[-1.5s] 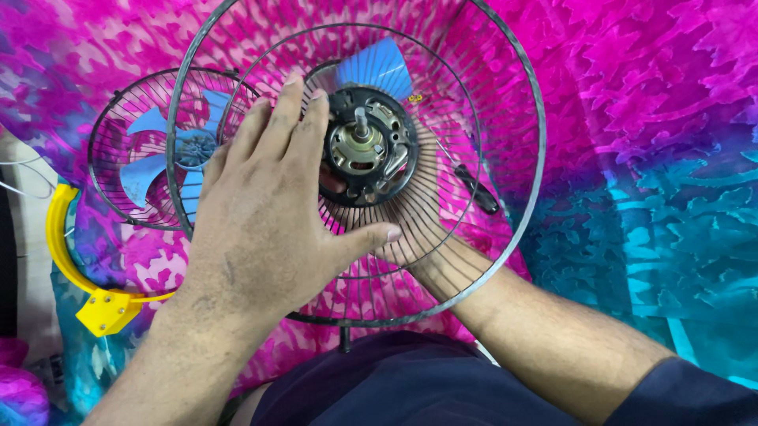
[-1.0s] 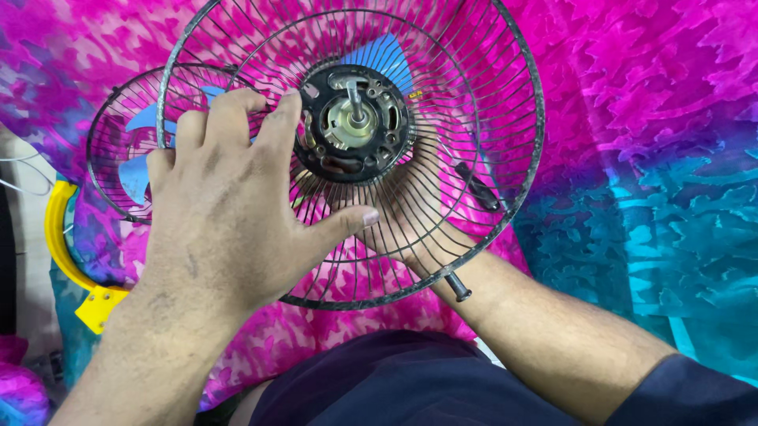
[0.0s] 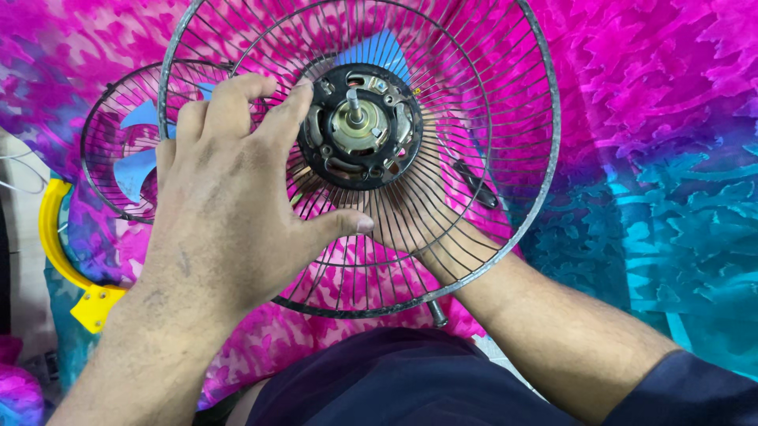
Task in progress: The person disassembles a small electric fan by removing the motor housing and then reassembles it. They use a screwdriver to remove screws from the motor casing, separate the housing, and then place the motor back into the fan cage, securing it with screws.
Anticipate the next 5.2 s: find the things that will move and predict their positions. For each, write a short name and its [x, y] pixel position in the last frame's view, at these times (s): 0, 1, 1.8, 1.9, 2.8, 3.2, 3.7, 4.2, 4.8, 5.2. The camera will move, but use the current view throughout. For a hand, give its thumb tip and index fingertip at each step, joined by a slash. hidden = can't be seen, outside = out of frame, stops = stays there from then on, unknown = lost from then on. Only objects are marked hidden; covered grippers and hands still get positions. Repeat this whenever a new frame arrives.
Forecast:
black wire rear fan guard: [359, 125] [356, 130] [361, 108] [361, 108] [363, 121] [359, 157] [351, 190] [331, 212] [311, 225] [311, 227]
metal fan motor: hidden hidden hidden hidden hidden hidden [349, 189] [332, 208] [312, 226] [313, 228]
left hand: [361, 231]/[296, 90] [374, 193]/[276, 94] [395, 205]/[278, 74] [397, 205]/[280, 74] [388, 217]/[287, 84] [378, 230]/[307, 123] [359, 216]/[331, 180] [326, 211]/[322, 202] [310, 229]/[311, 221] [312, 234]/[310, 223]

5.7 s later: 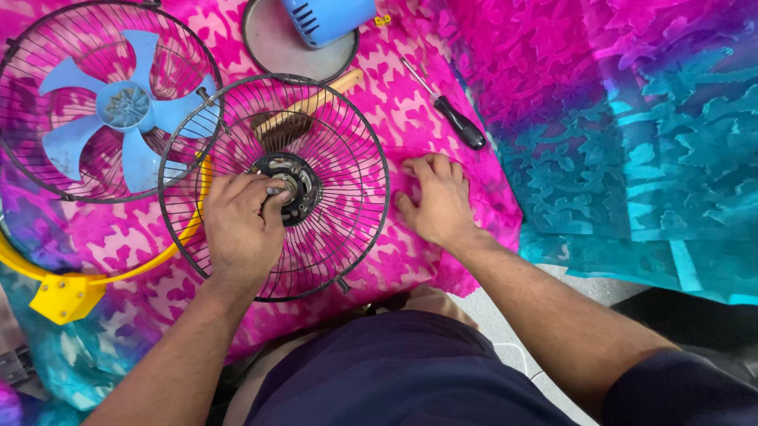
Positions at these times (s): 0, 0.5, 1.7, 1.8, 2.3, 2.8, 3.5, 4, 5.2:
black wire rear fan guard: [280, 188] [218, 225] [202, 239] [202, 237] [206, 236] [242, 209] [275, 165] [277, 171] [187, 236]
metal fan motor: [285, 189] [224, 225] [209, 238] [210, 237] [213, 235] [249, 208] [285, 166] [286, 171] [195, 233]
wooden cleaning brush: [302, 111] [302, 111] [317, 86] [340, 85] [348, 106] stops
small metal screw: hidden hidden hidden hidden hidden [340, 130] [326, 144] [304, 155] hidden
left hand: [280, 194]/[280, 187] [220, 228]/[220, 222] [202, 243]/[199, 236] [203, 241]/[200, 234] [205, 241]/[203, 234] [243, 210]/[243, 204] [283, 174]/[281, 162] [278, 177]/[285, 163] [184, 242]/[180, 232]
right hand: [401, 202]/[408, 164] [328, 182]/[320, 159] [331, 104]/[347, 85] [350, 103]/[369, 88] [326, 167]/[328, 160] [345, 133]/[340, 130] [339, 149]/[329, 135] [325, 162]/[312, 155] [270, 173]/[261, 151]

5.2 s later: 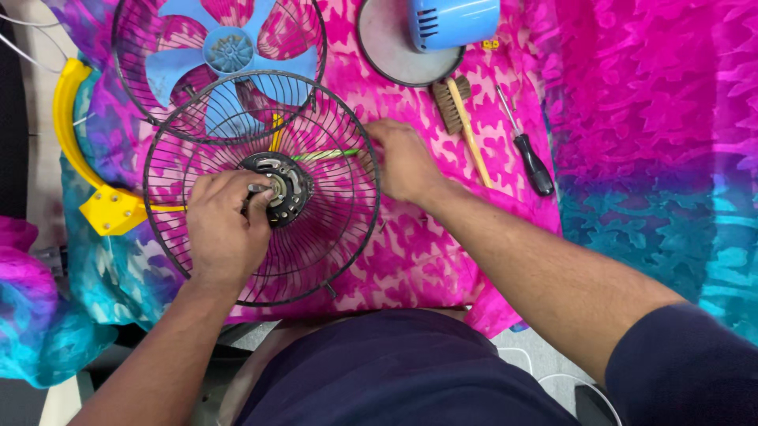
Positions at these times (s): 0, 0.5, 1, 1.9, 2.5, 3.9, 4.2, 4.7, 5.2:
black wire rear fan guard: [269, 189] [269, 189] [274, 194] [331, 188] [332, 186] [343, 165] stops
metal fan motor: [276, 189] [275, 189] [281, 195] [337, 188] [337, 184] [346, 164] stops
blue plastic motor housing: [455, 21] [455, 21] [455, 21] [399, 22] [427, 24] [408, 37] stops
round gray metal dish: [410, 37] [410, 37] [410, 37] [425, 25] [412, 45] [402, 50] stops
left hand: [264, 195]/[264, 184] [266, 194]/[264, 183] [273, 198]/[275, 190] [334, 187]/[334, 182] [336, 184]/[335, 179] [338, 169]/[344, 159] stops
right hand: [356, 153]/[354, 129] [342, 138]/[348, 123] [385, 132]/[386, 125] [417, 89]/[416, 66] [441, 89]/[436, 80] [486, 29]/[493, 10] [489, 33]/[504, 26] [511, 16]/[511, 0] [499, 9]/[501, 8]

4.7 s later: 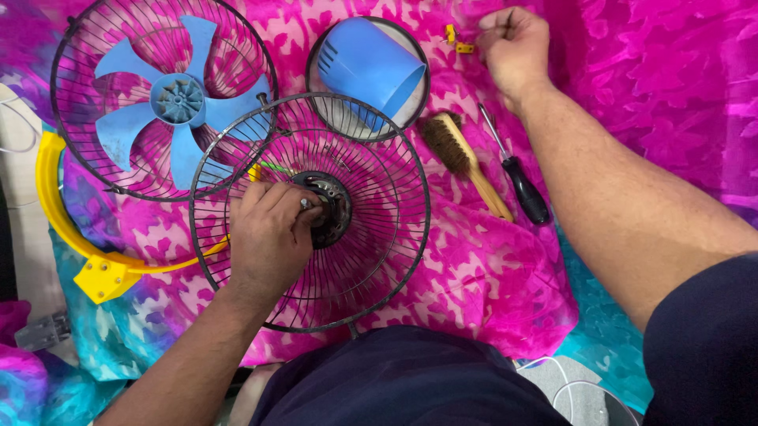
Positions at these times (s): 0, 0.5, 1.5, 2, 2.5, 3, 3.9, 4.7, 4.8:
metal fan motor: [316, 208] [317, 209] [323, 219] [319, 225] [326, 224] [325, 222] [318, 220] stops
small metal screw: hidden hidden hidden hidden [446, 175] [455, 176] [423, 181] [340, 205] [339, 205]
left hand: [313, 213]/[312, 207] [314, 212]/[314, 206] [316, 219]/[317, 214] [316, 228]/[314, 218] [323, 234]/[319, 215] [322, 233]/[318, 212] [314, 230]/[302, 205] [332, 239]/[306, 208] [334, 240]/[306, 210]
right hand: [481, 42]/[479, 28] [469, 35]/[471, 34] [436, 190]/[433, 192] [438, 189]/[436, 193] [455, 177]/[446, 175] [457, 188]/[451, 172] [430, 179]/[428, 180] [345, 213]/[347, 203] [343, 211]/[345, 202]

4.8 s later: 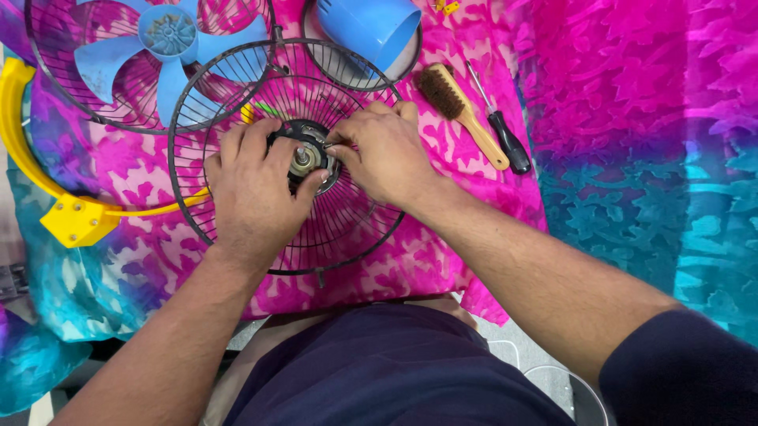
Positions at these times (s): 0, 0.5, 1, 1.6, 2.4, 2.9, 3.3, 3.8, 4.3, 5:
left hand: [323, 181]/[294, 147] [324, 179]/[292, 147] [322, 181]/[292, 147] [323, 181]/[293, 147] [318, 181]/[293, 142] [321, 182]/[296, 141] [321, 182]/[300, 145] [321, 182]/[299, 143] [324, 183]/[303, 145] [304, 171]/[299, 158]
right hand: [332, 151]/[333, 143] [330, 156]/[331, 141] [326, 161]/[335, 142] [329, 147]/[330, 142] [322, 150]/[336, 132] [328, 155]/[336, 142] [323, 153]/[330, 144] [332, 152]/[339, 143] [325, 142]/[336, 140] [434, 126]/[436, 136]

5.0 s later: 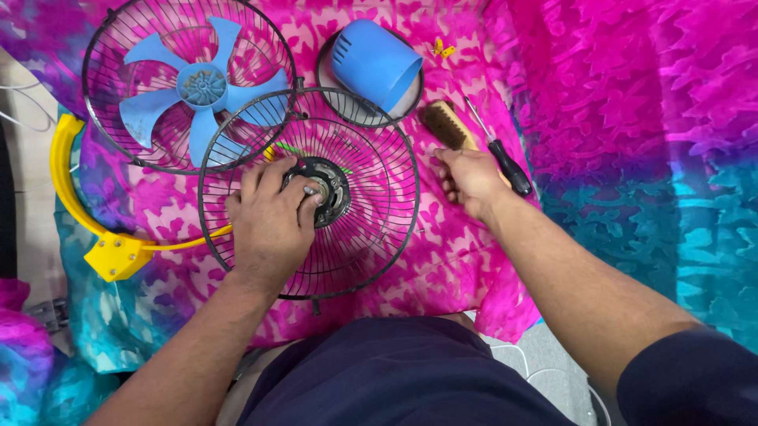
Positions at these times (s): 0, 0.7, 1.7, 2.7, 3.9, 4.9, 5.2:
black wire rear fan guard: [311, 192] [308, 196] [347, 174] [406, 121] [410, 113] [322, 117] [322, 119]
metal fan motor: [316, 192] [312, 197] [354, 179] [365, 171] stops
blue plastic motor housing: [375, 64] [395, 57] [477, 63] stops
left hand: [315, 199]/[310, 188] [308, 202]/[307, 195] [351, 187]/[351, 171] [196, 148]/[218, 159] [276, 187]/[249, 166] [257, 173]/[275, 145] [255, 174]/[279, 147]
right hand: [436, 153]/[438, 162] [412, 65]/[408, 76] [441, 144]/[421, 141] [486, 149]/[461, 142] [499, 148]/[469, 142] [425, 248]/[436, 200] [375, 267]/[376, 220]

